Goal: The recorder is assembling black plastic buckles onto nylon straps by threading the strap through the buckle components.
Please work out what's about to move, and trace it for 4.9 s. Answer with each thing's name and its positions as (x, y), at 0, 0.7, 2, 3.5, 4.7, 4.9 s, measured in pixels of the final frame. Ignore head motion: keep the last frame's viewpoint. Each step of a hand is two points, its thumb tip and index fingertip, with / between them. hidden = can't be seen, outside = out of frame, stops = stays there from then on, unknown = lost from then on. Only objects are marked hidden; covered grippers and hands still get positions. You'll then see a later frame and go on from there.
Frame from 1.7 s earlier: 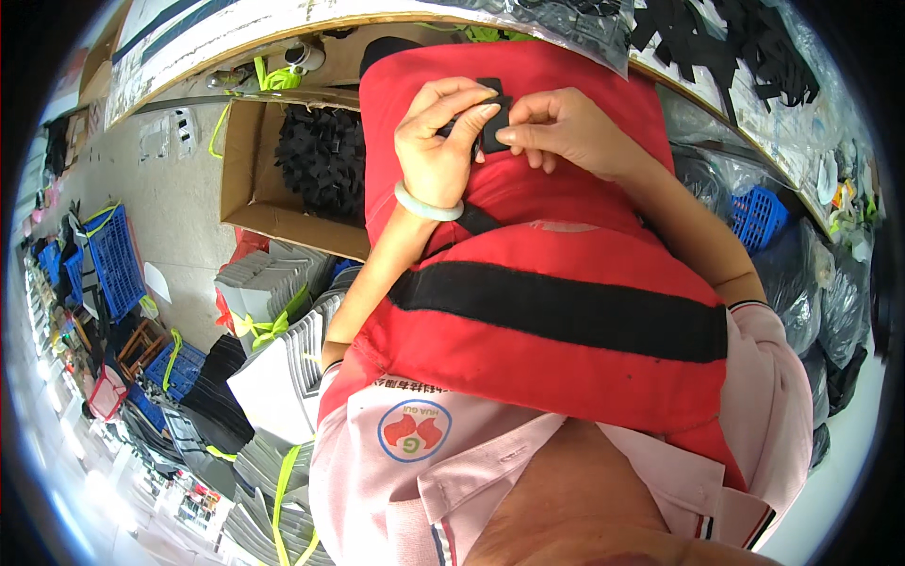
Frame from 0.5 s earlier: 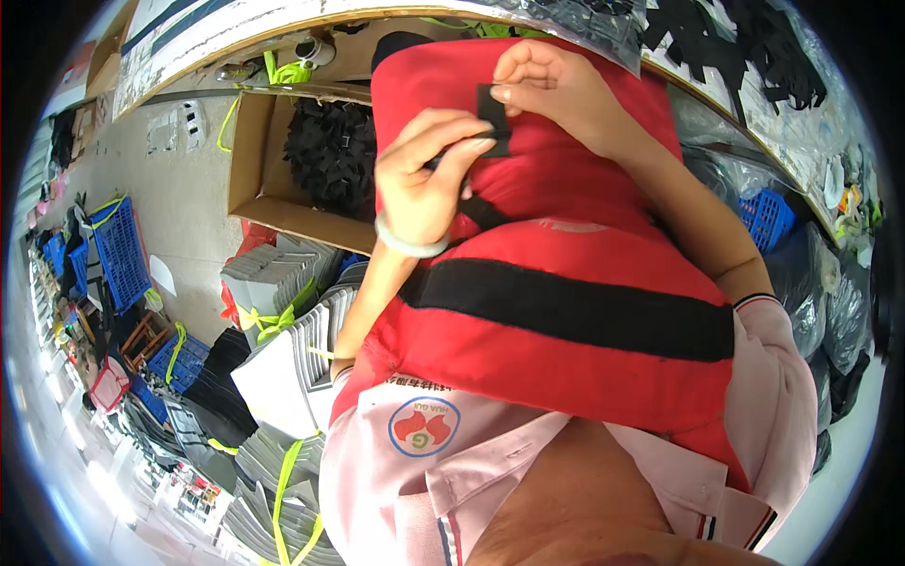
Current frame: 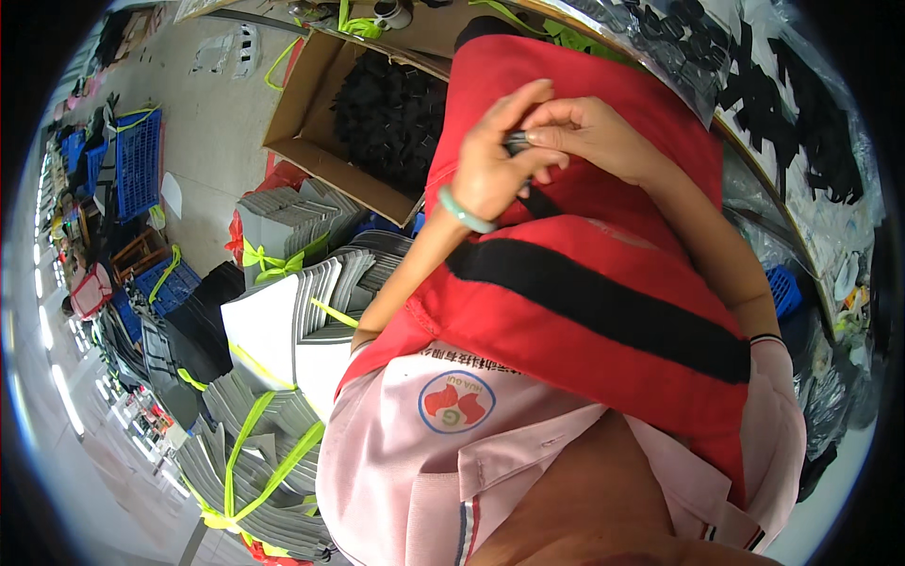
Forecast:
black plastic buckle: (518, 141) (590, 130) (597, 99) (595, 102) (594, 126) (593, 131)
black nylon strap: hidden hidden (628, 138) (599, 131) stops
left hand: (552, 154)/(541, 87) (576, 109)/(593, 132) (598, 105)/(603, 89) (582, 111)/(584, 96) (585, 133)/(590, 121) (584, 138)/(591, 125)
right hand: (536, 139)/(529, 145) (645, 121)/(637, 103) (624, 89)/(607, 88) (602, 130)/(605, 145) (619, 119)/(609, 119) (617, 124)/(605, 123)

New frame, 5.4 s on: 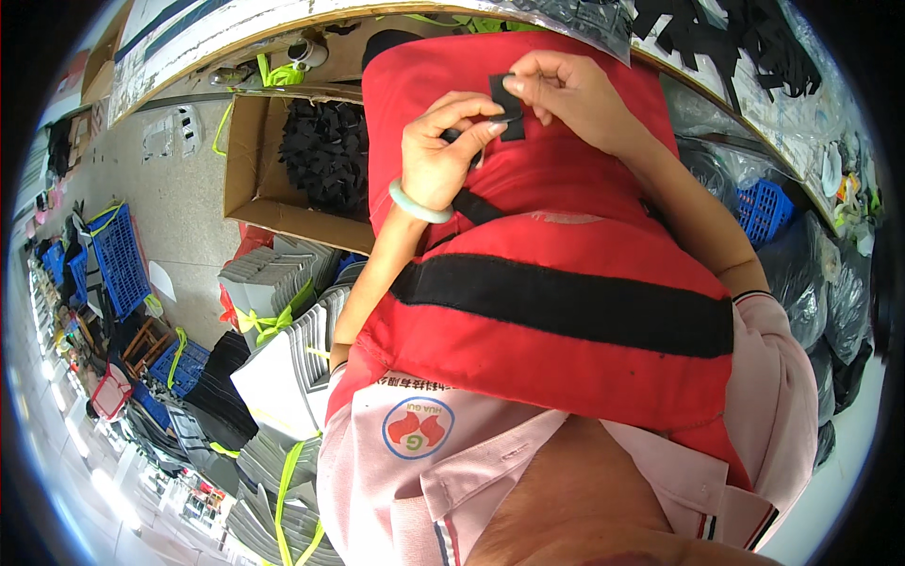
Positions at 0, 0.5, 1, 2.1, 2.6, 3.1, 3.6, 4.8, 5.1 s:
black plastic buckle: hidden hidden (475, 89) (518, 75) (512, 48) (503, 54) (495, 60) (466, 138) hidden
black nylon strap: hidden hidden hidden hidden (549, 83) (520, 75) (518, 62) (473, 114) hidden
black plastic buckle: hidden hidden (438, 138) hidden (472, 82) hidden hidden hidden hidden
left hand: (497, 128)/(499, 114) (350, 143)/(370, 129) (439, 97)/(468, 84) (510, 82)/(519, 86) (511, 63)/(517, 60) (502, 75)/(504, 60) (480, 61)/(493, 63) (448, 140)/(455, 130) (302, 186)/(297, 167)
right hand: (512, 90)/(506, 97) (459, 141)/(443, 133) (500, 78)/(503, 105) unknown

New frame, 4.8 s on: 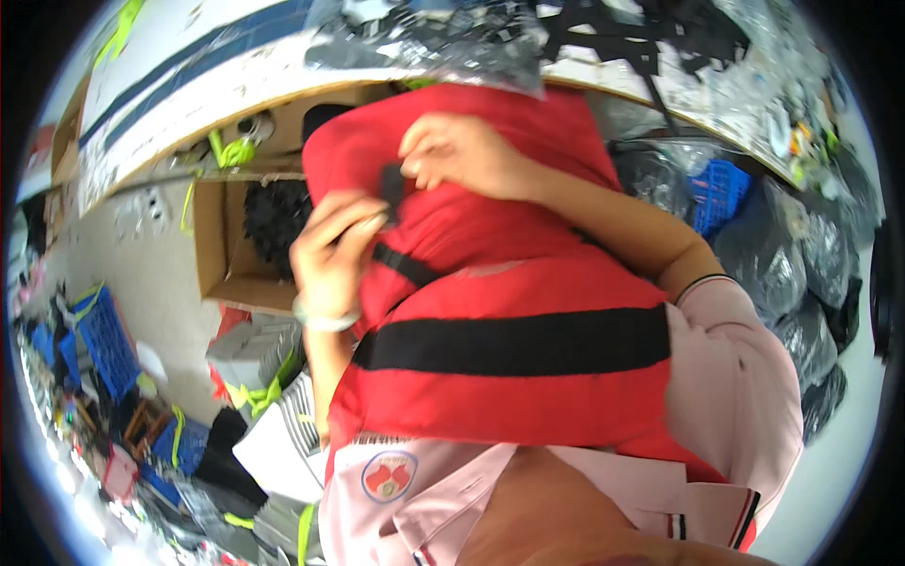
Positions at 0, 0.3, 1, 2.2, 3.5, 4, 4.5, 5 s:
black plastic buckle: hidden hidden (389, 147) (398, 153) (402, 203) hidden hidden hidden
black nylon strap: hidden hidden (450, 156) (411, 132) (397, 172) hidden hidden hidden
clear plastic bag of buckles: (431, 40) (431, 40) (431, 40) (431, 40) (431, 40) (431, 40) outside outside
left hand: (375, 221)/(379, 210) (262, 277)/(254, 259) (383, 154)/(398, 159) (386, 155)/(398, 151) (394, 219)/(398, 204) (325, 103)/(275, 80) outside outside
right hand: (413, 165)/(409, 156) (578, 7)/(572, 4) (431, 129)/(424, 120) (416, 137)/(411, 135) (402, 145)/(400, 136) (455, 133)/(449, 109) (508, 37)/(505, 28) (486, 71)/(484, 58)

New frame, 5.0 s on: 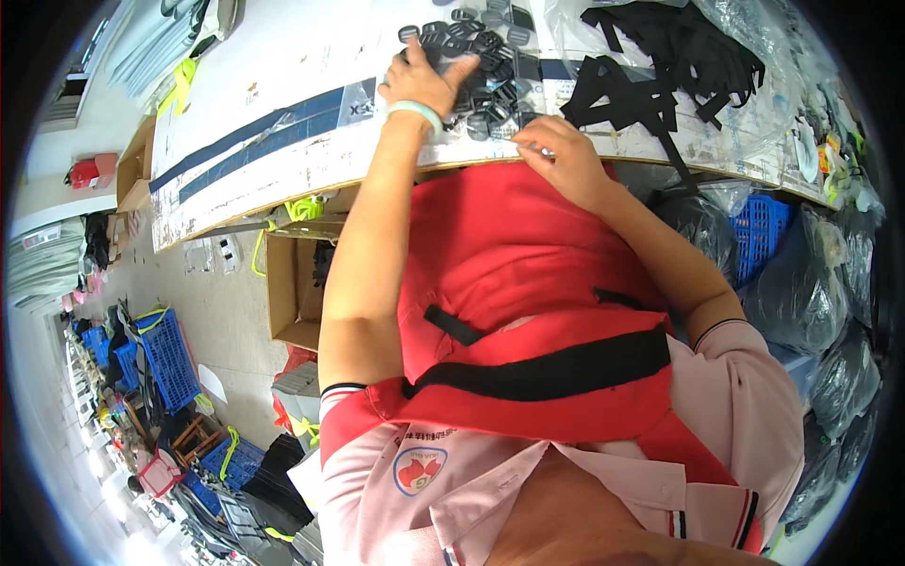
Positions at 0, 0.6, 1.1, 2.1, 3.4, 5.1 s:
clear plastic bag of buckles: (460, 81) (475, 76) (463, 101) (479, 116) (479, 116) hidden
handful of black plastic buckles: hidden (431, 72) (463, 201) (526, 257) (449, 229) (441, 240)
black plastic buckle: hidden hidden (508, 144) (557, 245) (477, 193) (472, 213)
black nylon strap: hidden hidden hidden hidden (535, 243) (490, 230)
left hand: (477, 66)/(414, 36) (438, 39)/(442, 42) (454, 151)/(482, 150) (546, 250)/(550, 232) (479, 210)/(480, 198) (467, 223)/(466, 211)
right hand: (525, 154)/(522, 142) (528, 149)/(525, 133) (517, 137)/(502, 136) (534, 226)/(527, 232) (508, 206)/(503, 225) (490, 230)/(506, 240)

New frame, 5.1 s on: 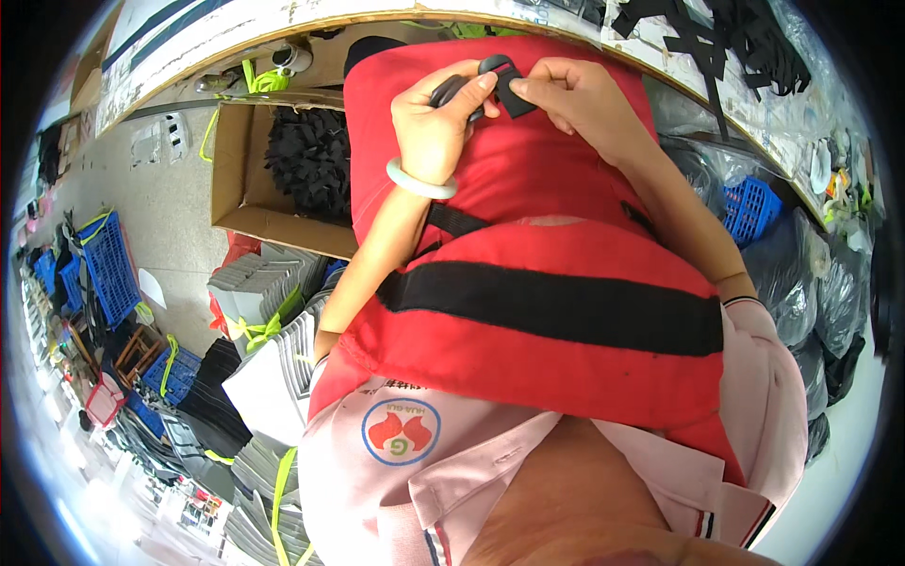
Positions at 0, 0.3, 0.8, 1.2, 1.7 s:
handful of black plastic buckles: (447, 93) (442, 100) (454, 165) (419, 177) (417, 180)
black plastic buckle: (495, 69) (490, 76) (517, 145) (482, 145) hidden
black nylon strap: (515, 92) (506, 93) (507, 118) (481, 111) hidden
left hand: (487, 78)/(486, 68) (488, 91)/(487, 78) (502, 154)/(510, 138) (465, 160)/(468, 143) (445, 164)/(445, 148)
right hand: (517, 90)/(532, 108) (511, 75)/(514, 95) (521, 89)/(516, 96) (491, 81)/(495, 77) (420, 153)/(415, 147)

